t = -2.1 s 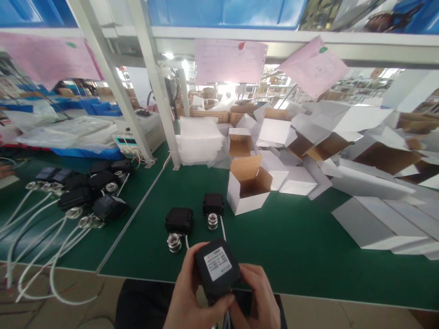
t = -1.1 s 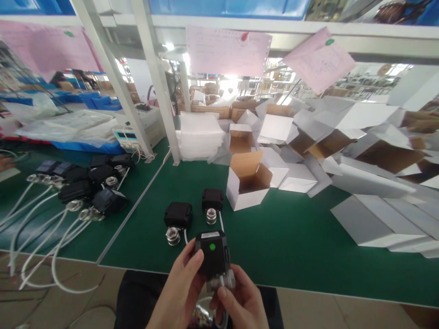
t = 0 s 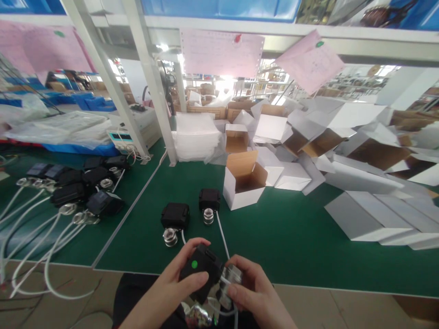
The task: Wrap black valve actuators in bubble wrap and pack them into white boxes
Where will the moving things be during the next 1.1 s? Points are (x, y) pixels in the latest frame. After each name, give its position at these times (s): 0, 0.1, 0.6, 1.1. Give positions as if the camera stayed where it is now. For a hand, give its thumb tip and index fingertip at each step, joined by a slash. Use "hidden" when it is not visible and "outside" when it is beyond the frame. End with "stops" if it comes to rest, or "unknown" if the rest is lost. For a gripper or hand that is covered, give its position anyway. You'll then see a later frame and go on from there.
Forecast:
left hand: (206, 274)/(206, 244) (207, 267)/(207, 245) (202, 262)/(199, 242) (210, 263)/(205, 251)
right hand: (227, 289)/(225, 278) (228, 283)/(226, 277) (230, 254)/(227, 277) (229, 275)/(235, 297)

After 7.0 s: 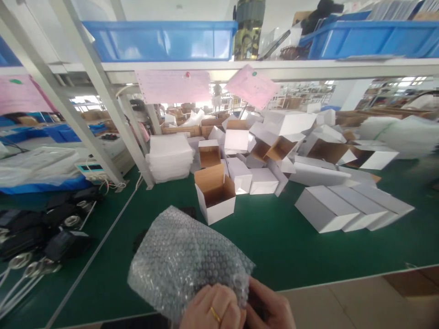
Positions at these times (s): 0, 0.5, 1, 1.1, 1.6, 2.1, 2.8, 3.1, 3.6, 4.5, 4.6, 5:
black valve actuator with white cable: hidden hidden (228, 259) (226, 254) (226, 254) (231, 256) (233, 266) (253, 258) (274, 262) (232, 247) stops
white cardboard box: (215, 199) (215, 199) (215, 199) (215, 199) (215, 199) (215, 199) (215, 199) (215, 199) (237, 241) (235, 247) stops
bubble wrap bag: hidden (244, 274) (255, 278) (255, 274) (257, 268) (249, 259) (235, 263) (255, 256) (273, 260) (233, 247) stops

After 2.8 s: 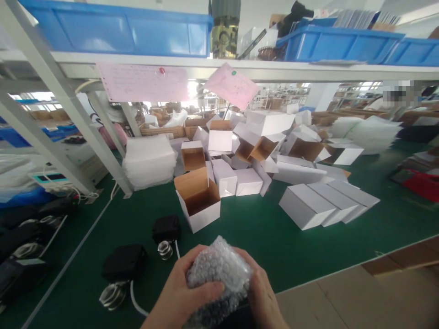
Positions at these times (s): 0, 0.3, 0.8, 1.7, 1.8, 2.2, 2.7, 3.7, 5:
black valve actuator with white cable: (216, 283) (239, 269) (256, 283) (214, 262) (215, 260) (215, 261) (214, 267) hidden hidden
white cardboard box: (200, 204) (200, 204) (221, 252) (219, 259) (219, 260) (218, 260) (221, 261) (222, 276) (220, 268)
bubble wrap bag: (218, 280) (241, 266) (254, 280) (215, 262) (217, 260) (215, 261) (214, 266) hidden hidden
left hand: (224, 283)/(219, 259) (212, 243)/(216, 227) (212, 278)/(220, 286) (203, 297)/(213, 298) (204, 297)/(215, 295) (203, 300)/(215, 293) (183, 294)/(183, 276) (213, 302)/(214, 263) (204, 287)/(220, 277)
right hand: (247, 273)/(226, 252) (240, 270)/(237, 247) (243, 262)/(255, 239) (226, 254)/(229, 259) (225, 249)/(231, 260) (234, 265)/(232, 273) (244, 233)/(240, 227) (227, 310)/(211, 269) (223, 295)/(216, 271)

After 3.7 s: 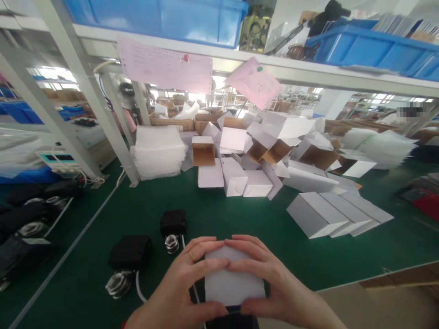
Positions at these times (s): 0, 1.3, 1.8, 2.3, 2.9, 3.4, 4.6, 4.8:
black valve actuator with white cable: (174, 225) (174, 225) (174, 225) (174, 225) (171, 230) (191, 263) (193, 284) (198, 276)
black valve actuator with white cable: (130, 257) (130, 257) (130, 257) (130, 257) (128, 260) (117, 258) stops
white cardboard box: (233, 277) (230, 269) (298, 220) (295, 224) stops
left hand: (225, 303)/(228, 264) (214, 287)/(232, 278) unknown
right hand: (238, 313)/(224, 270) (236, 297)/(228, 271) (293, 220)/(299, 210) (259, 264)/(256, 248) (169, 263)/(157, 243) (196, 290)/(192, 292) (197, 305)/(197, 256) (195, 298)/(199, 250)

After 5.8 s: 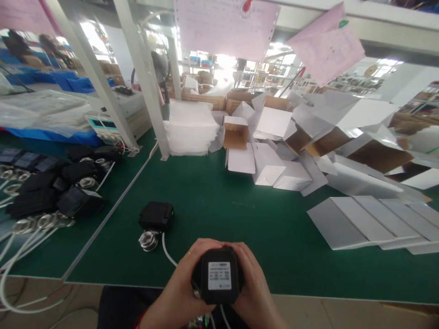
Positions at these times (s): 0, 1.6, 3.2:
black valve actuator with white cable: (219, 276) (222, 255) (193, 279)
left hand: (216, 291)/(224, 250) (196, 245)/(205, 237) (194, 282)/(196, 239)
right hand: (228, 276)/(220, 250) (226, 292)/(219, 289) (241, 298)/(241, 314)

